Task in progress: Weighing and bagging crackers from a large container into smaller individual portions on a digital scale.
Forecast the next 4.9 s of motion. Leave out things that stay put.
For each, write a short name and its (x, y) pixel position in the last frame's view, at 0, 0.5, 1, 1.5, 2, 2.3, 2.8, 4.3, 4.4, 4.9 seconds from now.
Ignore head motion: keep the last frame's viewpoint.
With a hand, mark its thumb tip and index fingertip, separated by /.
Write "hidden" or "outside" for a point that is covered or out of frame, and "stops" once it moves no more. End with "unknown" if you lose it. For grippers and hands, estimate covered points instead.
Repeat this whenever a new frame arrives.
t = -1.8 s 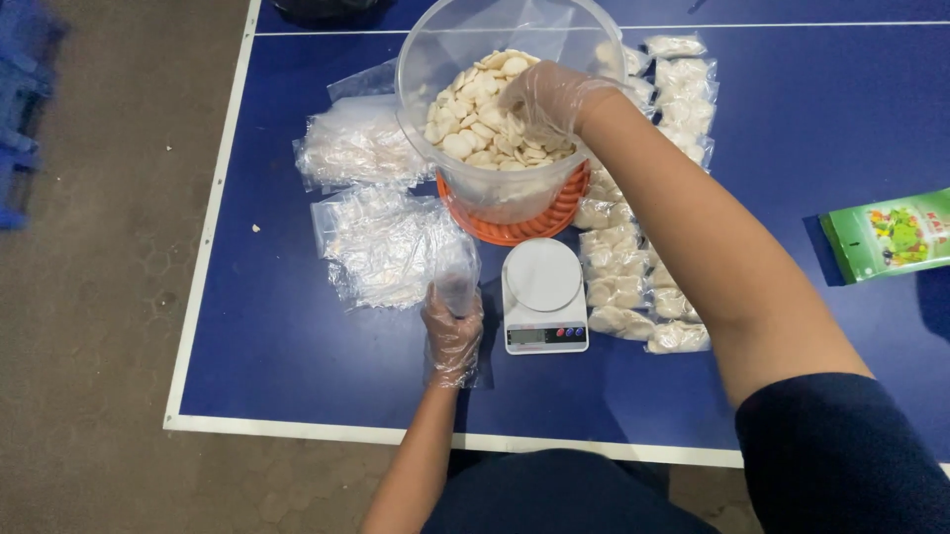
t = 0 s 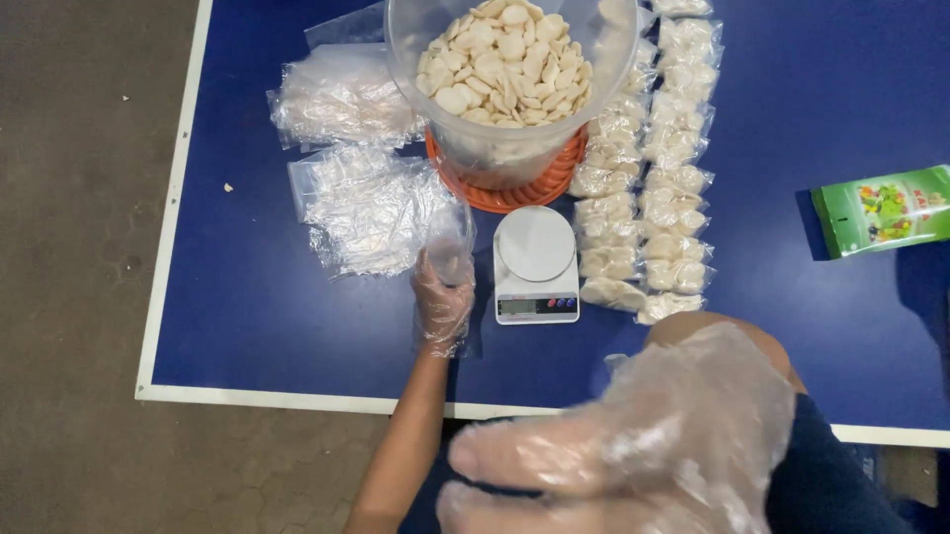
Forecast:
round white cracker: hidden hidden hidden hidden hidden hidden (460, 196) (455, 256) stops
left hand: (466, 265)/(427, 252) (467, 265)/(426, 251) (468, 265)/(429, 248) (471, 263)/(433, 243) (467, 255)/(456, 239) (471, 251)/(443, 235) (470, 253)/(453, 236) stops

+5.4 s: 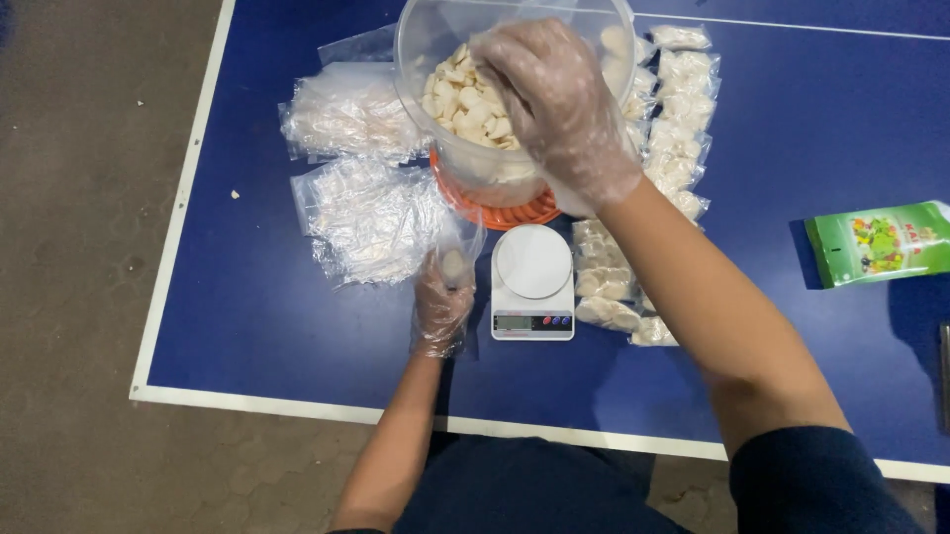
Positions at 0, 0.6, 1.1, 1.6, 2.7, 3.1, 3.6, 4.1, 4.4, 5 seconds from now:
left hand: (465, 268)/(442, 242) (467, 268)/(454, 246) (470, 265)/(458, 246) (471, 264)/(461, 245) (470, 263)/(452, 246) (472, 263)/(458, 246) stops
right hand: (479, 68)/(478, 53) (465, 99)/(459, 92) (489, 148)/(455, 126) (490, 105)/(486, 105) (470, 166)/(463, 157) (509, 143)/(481, 75) (499, 128)/(481, 113) (479, 101)/(482, 101) (500, 97)/(488, 108) (487, 32)/(470, 25)

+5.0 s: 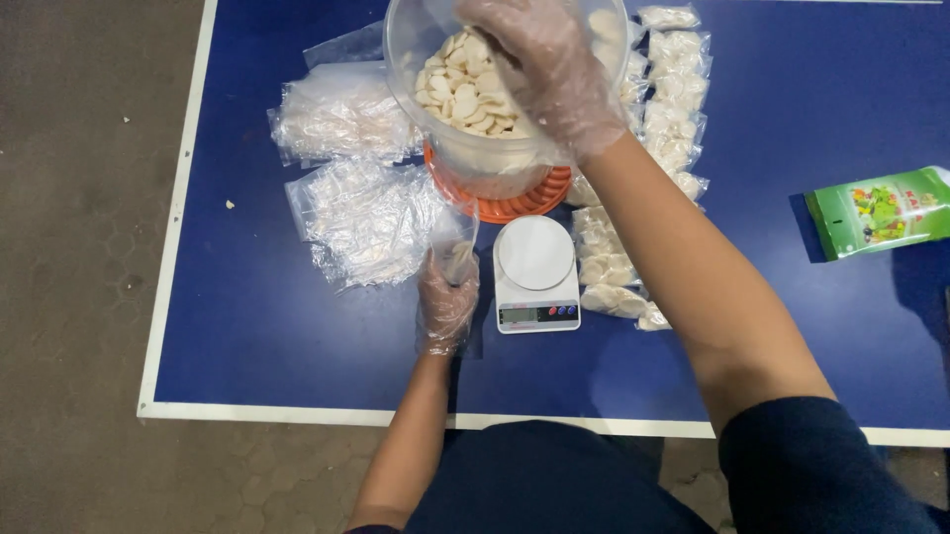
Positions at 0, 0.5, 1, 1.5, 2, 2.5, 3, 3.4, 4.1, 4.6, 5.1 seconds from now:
left hand: (472, 259)/(461, 244) (485, 260)/(444, 242) (483, 258)/(446, 239) (463, 260)/(437, 246) (474, 270)/(455, 251) (481, 279)/(448, 244) (481, 272)/(468, 247) (483, 270)/(469, 247) (488, 265)/(450, 245) (484, 268)/(463, 241) (482, 268)/(463, 243)
right hand: (477, 22)/(461, 15) (463, 224)/(446, 212) (517, 100)/(507, 90) (440, 239)/(454, 237) (465, 270)/(478, 263) (472, 136)/(475, 138) (533, 133)/(500, 150) (482, 94)/(478, 87) (483, 205)/(474, 190) (541, 130)/(494, 100) (539, 117)/(508, 110)

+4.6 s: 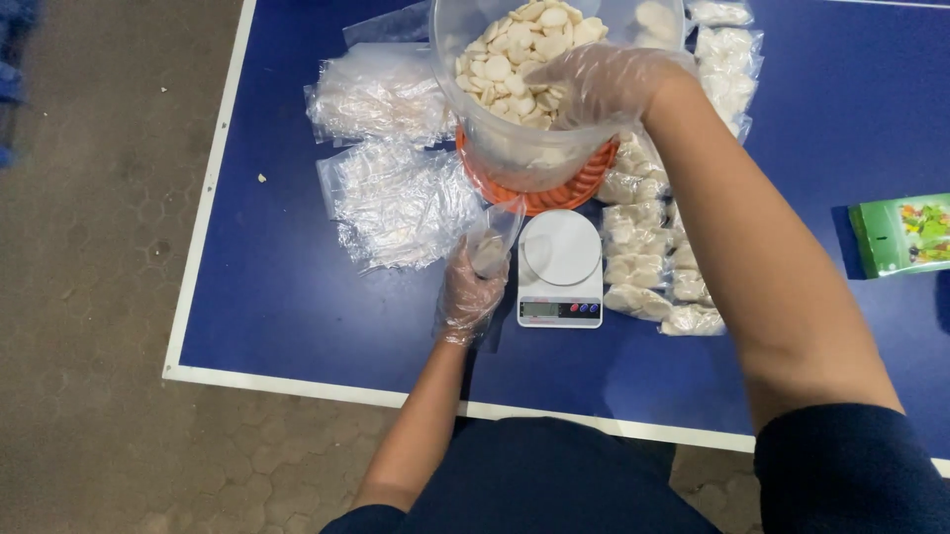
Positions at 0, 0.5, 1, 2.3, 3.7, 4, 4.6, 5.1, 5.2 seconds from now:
round white cracker: hidden hidden hidden hidden hidden (510, 13) (501, 235) hidden hidden
right hand: (577, 120)/(531, 86) (574, 107)/(543, 98) (530, 36)/(534, 28) (488, 208)/(480, 207) (522, 68)/(536, 75) (529, 18)/(527, 19) (509, 211)/(495, 196) (546, 89)/(539, 46) (550, 116)/(531, 53)

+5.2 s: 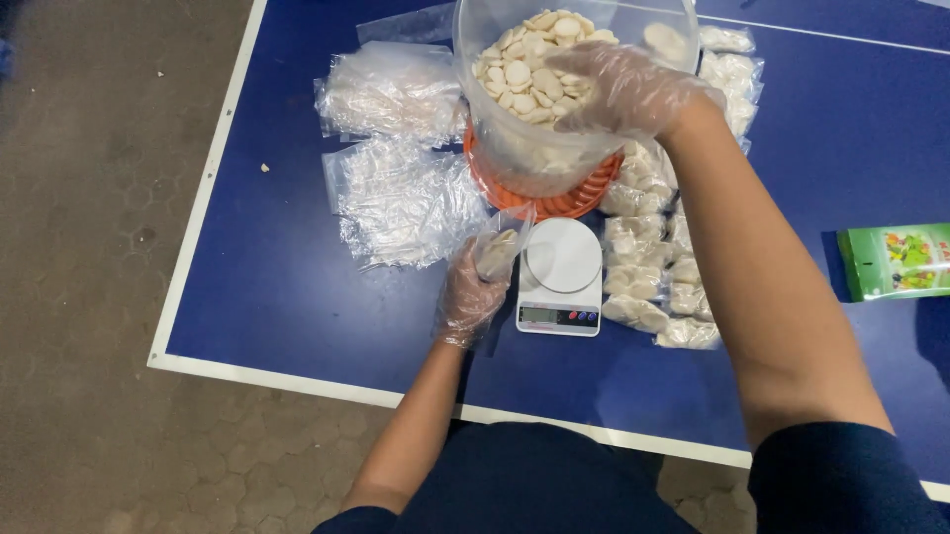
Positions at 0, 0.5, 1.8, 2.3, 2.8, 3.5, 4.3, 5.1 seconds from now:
round white cracker: hidden (558, 111) (537, 206) hidden hidden hidden hidden hidden
round white cracker: hidden hidden hidden hidden hidden hidden (550, 51) (529, 223)
left hand: (506, 272)/(476, 233) (505, 271)/(473, 235) (505, 270)/(498, 245) stops
right hand: (564, 125)/(548, 63) (561, 106)/(558, 126) (528, 228)/(561, 251) (516, 233)/(504, 218) (505, 254)/(502, 257) (523, 106)/(516, 101) (546, 64)/(536, 52) (529, 230)/(494, 204)

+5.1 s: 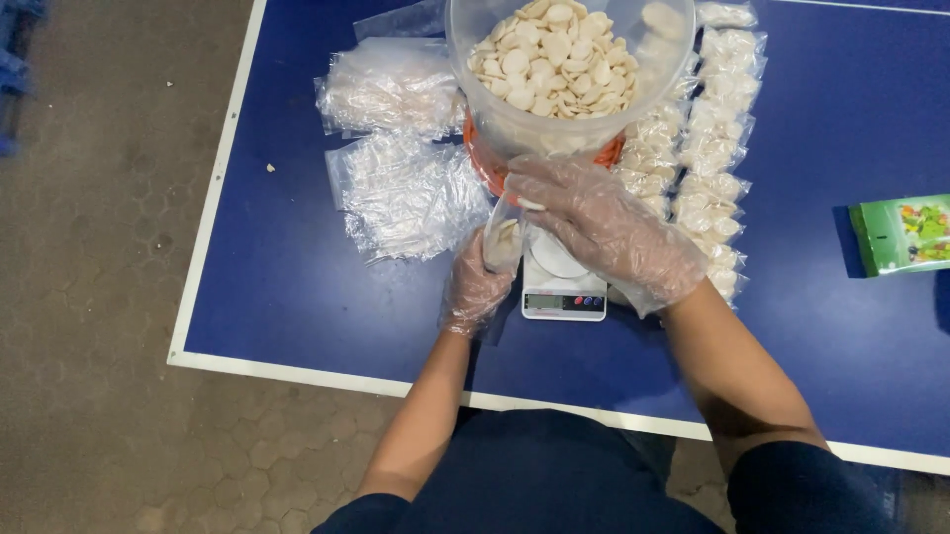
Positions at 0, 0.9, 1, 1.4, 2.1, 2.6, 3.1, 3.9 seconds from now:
left hand: (511, 265)/(500, 227) (596, 366)/(580, 273) (608, 378)/(600, 291) (592, 388)/(607, 353) (618, 304)/(613, 269) (586, 251)/(595, 239) (579, 260)/(596, 253) (564, 330)/(552, 295)
right hand: (529, 210)/(494, 186) (575, 334)/(611, 336) (568, 349)/(603, 350) (561, 355)/(578, 331) (605, 278)/(618, 272) (574, 292)/(582, 250) (564, 309)/(566, 278) (559, 343)/(564, 306)

